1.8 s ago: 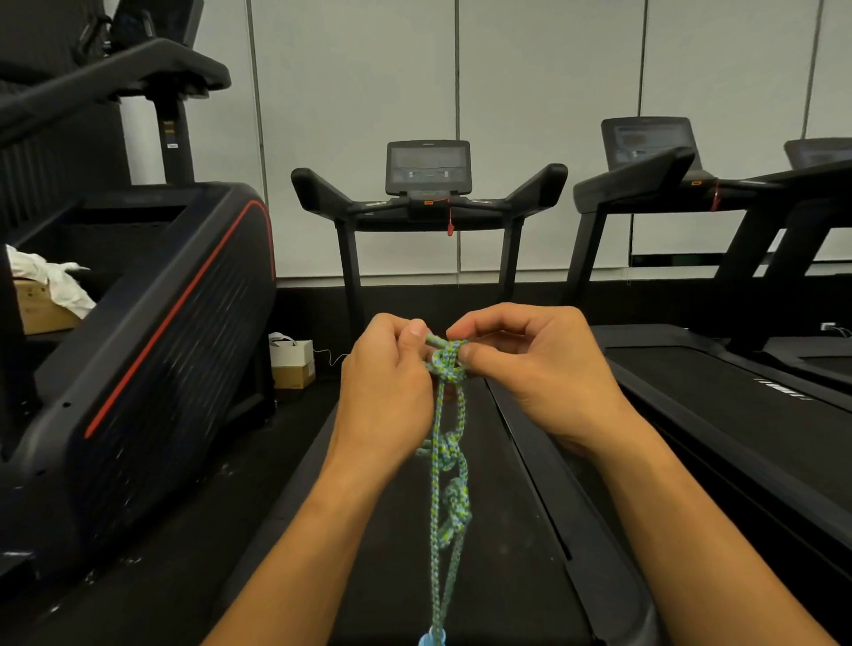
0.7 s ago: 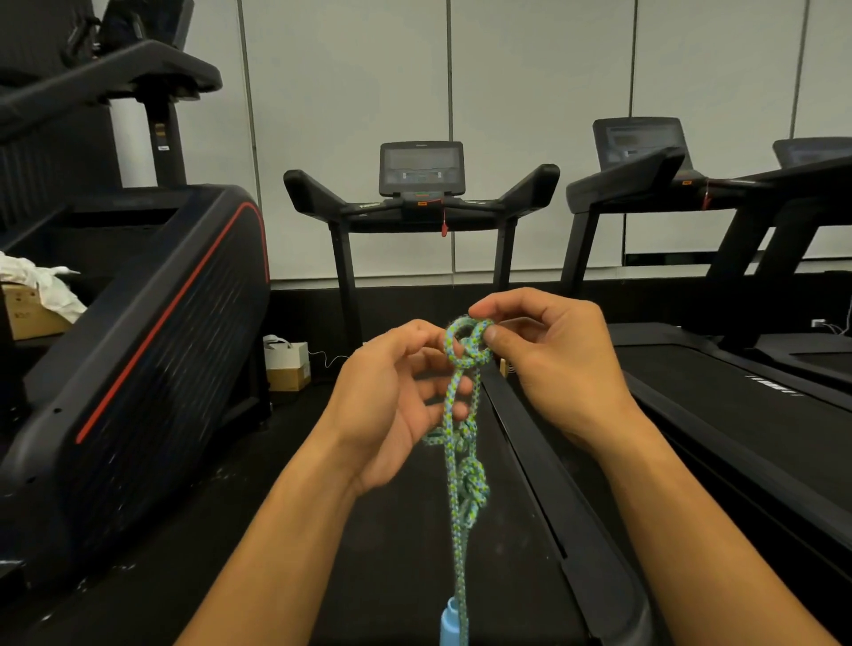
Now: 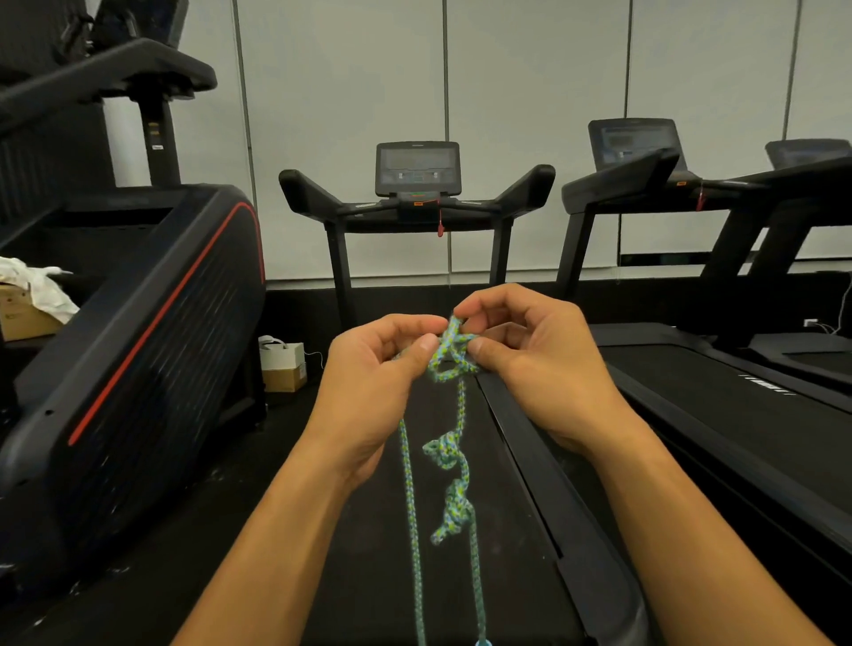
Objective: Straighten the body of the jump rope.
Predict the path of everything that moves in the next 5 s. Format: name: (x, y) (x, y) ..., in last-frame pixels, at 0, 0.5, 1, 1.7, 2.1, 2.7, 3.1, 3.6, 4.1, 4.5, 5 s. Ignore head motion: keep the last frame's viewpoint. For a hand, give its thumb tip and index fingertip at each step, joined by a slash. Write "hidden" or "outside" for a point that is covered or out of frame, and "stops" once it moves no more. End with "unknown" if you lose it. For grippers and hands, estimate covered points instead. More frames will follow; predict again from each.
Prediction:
green jump rope with blue handles: (447, 448) (459, 439) (494, 462) (478, 470) (489, 466) (470, 474) (468, 463) (459, 457) (499, 473) (479, 448) (503, 438)
left hand: (431, 341)/(446, 327) (431, 335)/(446, 322) (334, 302)/(338, 288) (413, 328)/(423, 343) (336, 299)/(360, 306) (433, 334)/(447, 352) (436, 344)/(446, 354) (420, 361)/(443, 352) (434, 335)/(452, 365) (378, 333)/(401, 335) (415, 326)/(434, 326)
right hand: (466, 348)/(452, 318) (498, 337)/(455, 321) (471, 344)/(450, 351) (448, 336)/(436, 356) (447, 330)/(446, 359) (445, 325)/(446, 353) (454, 347)/(452, 336) (462, 343)/(461, 325) (445, 348)/(442, 342) (456, 358)/(445, 339) (459, 352)/(435, 341)

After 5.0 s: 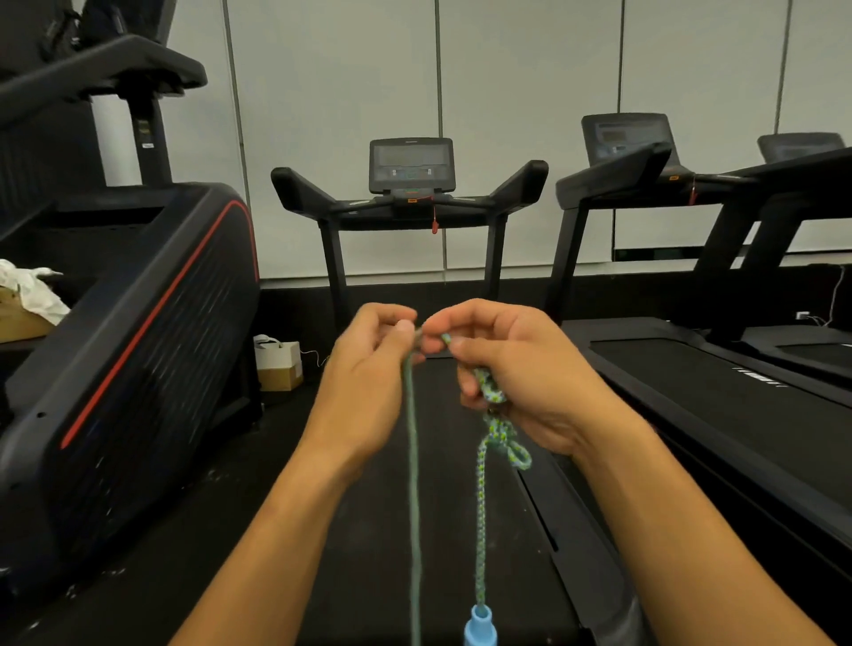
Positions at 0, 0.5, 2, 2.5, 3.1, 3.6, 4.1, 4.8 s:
green jump rope with blue handles: (493, 433) (506, 427) (451, 405) (440, 400) (431, 430) (448, 422) (450, 424) (449, 440)
left hand: (404, 322)/(423, 323) (470, 357)/(458, 352) (423, 334)/(416, 315) (430, 340)/(424, 317) (428, 346)/(419, 309) (450, 340)/(428, 298) (450, 350)/(429, 310) (458, 349)/(441, 340)
right hand: (448, 347)/(423, 337) (464, 321)/(465, 334) (435, 331)/(425, 319) (443, 331)/(420, 311) (448, 337)/(447, 325) (464, 329)/(461, 309) (471, 335)/(448, 325) (450, 357)/(447, 341)

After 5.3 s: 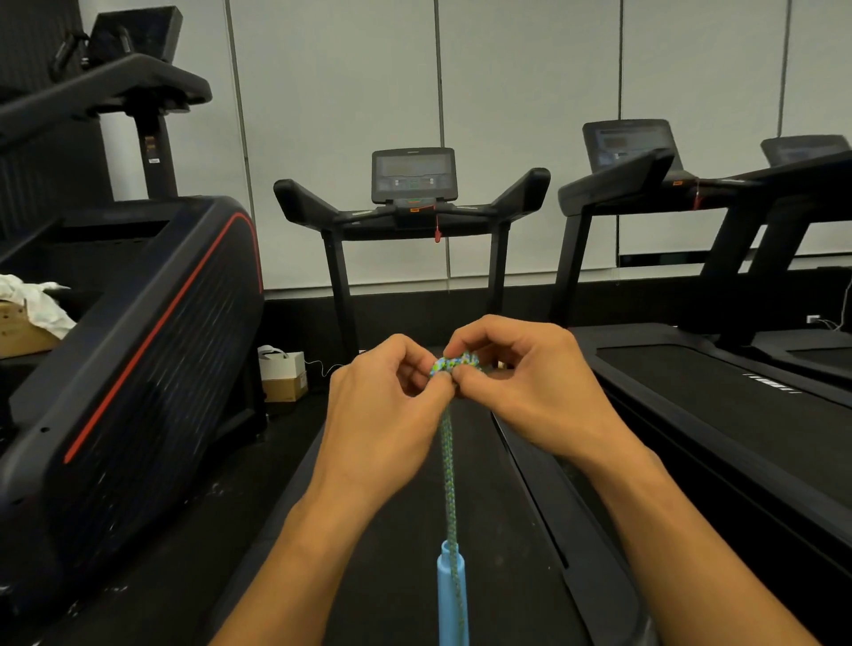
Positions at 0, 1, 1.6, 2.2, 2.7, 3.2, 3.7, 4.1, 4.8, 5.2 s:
green jump rope with blue handles: (447, 453) (450, 453) (445, 471) (450, 462) (471, 439) (466, 434) (488, 434) (517, 377) (520, 436) (534, 443)
left hand: (449, 371)/(446, 376) (461, 369)/(441, 373) (475, 389)/(430, 412) (452, 349)/(453, 393) (390, 325)/(425, 344) (444, 349)/(448, 372) (397, 351)/(403, 327) (295, 323)/(295, 302) (447, 344)/(453, 353) (353, 306)/(365, 316)
right hand: (455, 373)/(446, 360) (460, 365)/(455, 354) (462, 387)/(448, 374) (446, 389)/(450, 364) (458, 347)/(464, 336) (477, 355)/(461, 335) (454, 359)/(449, 386) (479, 366)/(483, 366) (452, 355)/(429, 350) (470, 346)/(450, 367)

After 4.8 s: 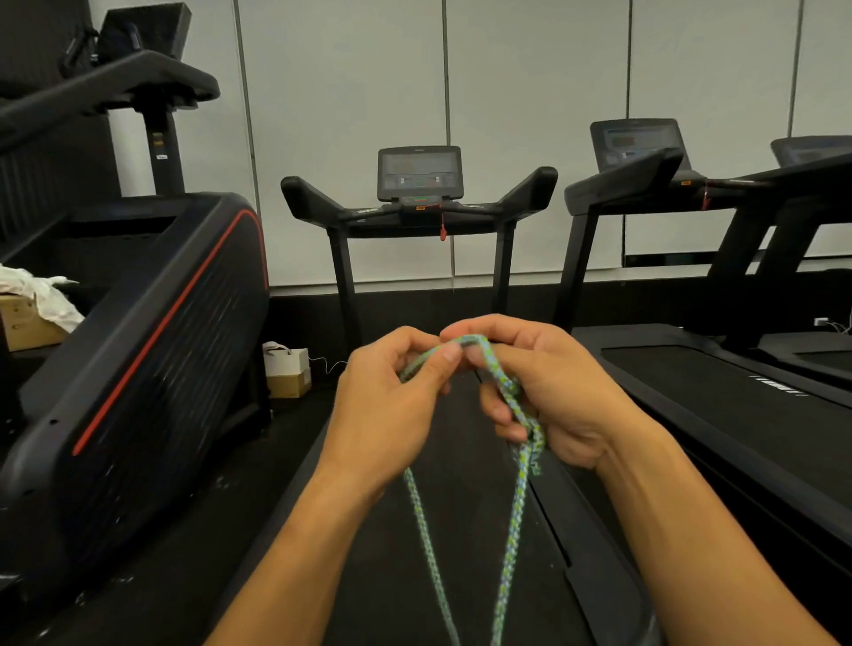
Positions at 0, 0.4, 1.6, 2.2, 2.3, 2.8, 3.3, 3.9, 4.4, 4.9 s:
green jump rope with blue handles: (530, 433) (543, 440) (500, 411) (500, 435) (496, 434) (512, 435) (514, 433) (506, 429) (524, 434) (523, 441)
left hand: (457, 341)/(464, 349) (364, 301)/(376, 312) (438, 355)/(444, 352) (426, 331)/(438, 346) (430, 333)/(443, 343) (460, 343)/(463, 326) (446, 344)/(452, 343) (436, 348)/(440, 323) (447, 362)/(449, 331) (454, 356)/(455, 338)
right hand: (462, 351)/(439, 346) (480, 342)/(459, 363) (453, 366)/(449, 360) (484, 390)/(458, 323) (476, 359)/(461, 315) (481, 333)/(466, 297) (459, 347)/(456, 339) (466, 345)/(445, 326) (460, 367)/(452, 340) (457, 359)/(458, 339)

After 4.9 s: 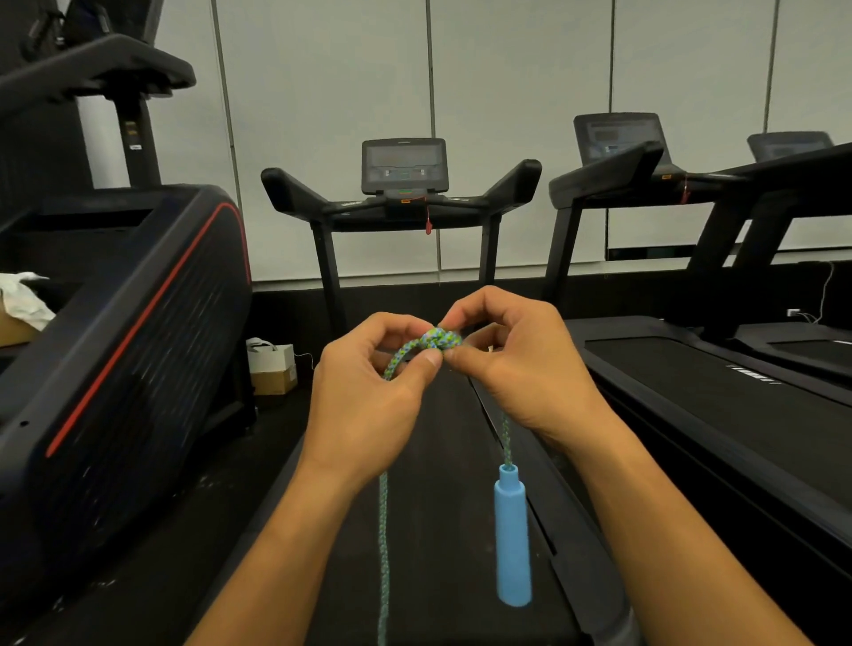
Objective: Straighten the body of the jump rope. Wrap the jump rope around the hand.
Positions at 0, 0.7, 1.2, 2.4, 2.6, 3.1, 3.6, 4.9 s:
green jump rope with blue handles: (506, 433) (470, 440) (493, 445) (504, 437) (506, 423) (403, 325) (444, 409) (382, 334)
left hand: (437, 349)/(437, 331) (407, 345)/(431, 363) (428, 355)/(443, 355) (405, 323)/(410, 372) (402, 360)/(396, 340) (180, 314)/(159, 299) (299, 316)/(294, 308) (412, 397)/(433, 301)
right hand: (440, 351)/(441, 331) (435, 375)/(438, 357) (448, 381)/(446, 365) (448, 352)/(448, 343) (455, 340)/(445, 345) (526, 305)/(522, 331) (495, 306)/(494, 311) (503, 300)/(500, 298)

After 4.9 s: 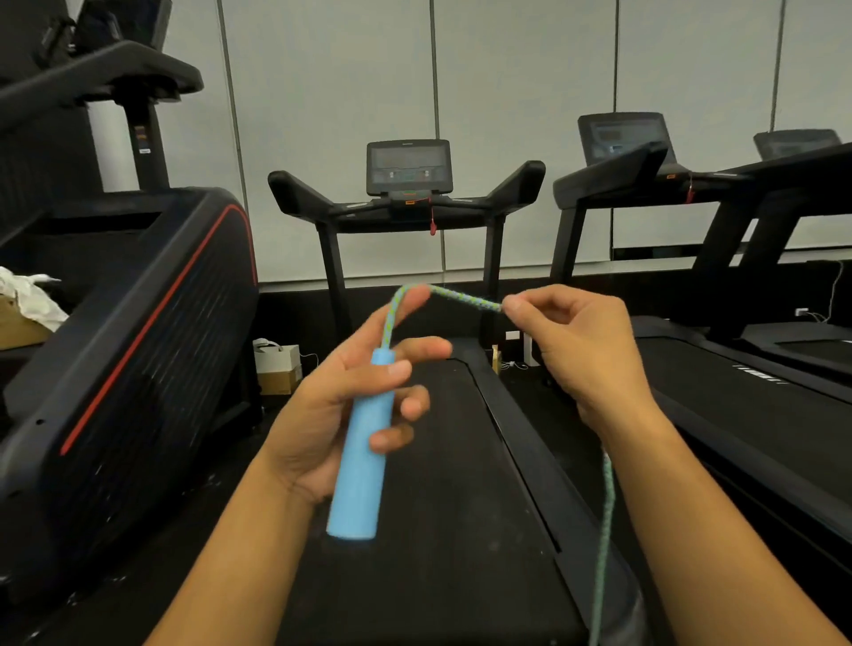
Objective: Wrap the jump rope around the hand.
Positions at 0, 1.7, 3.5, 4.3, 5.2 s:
green jump rope with blue handles: (390, 333) (252, 410) (393, 432) (372, 436) (408, 484)
left hand: (420, 392)/(439, 302) (278, 380)/(307, 222) (421, 425)/(468, 280) (381, 412)/(413, 299) (453, 489)/(506, 428)
right hand: (506, 300)/(504, 298) (331, 438)/(322, 455) (436, 414)/(430, 415) (403, 455)/(396, 484) (415, 435)/(425, 428)

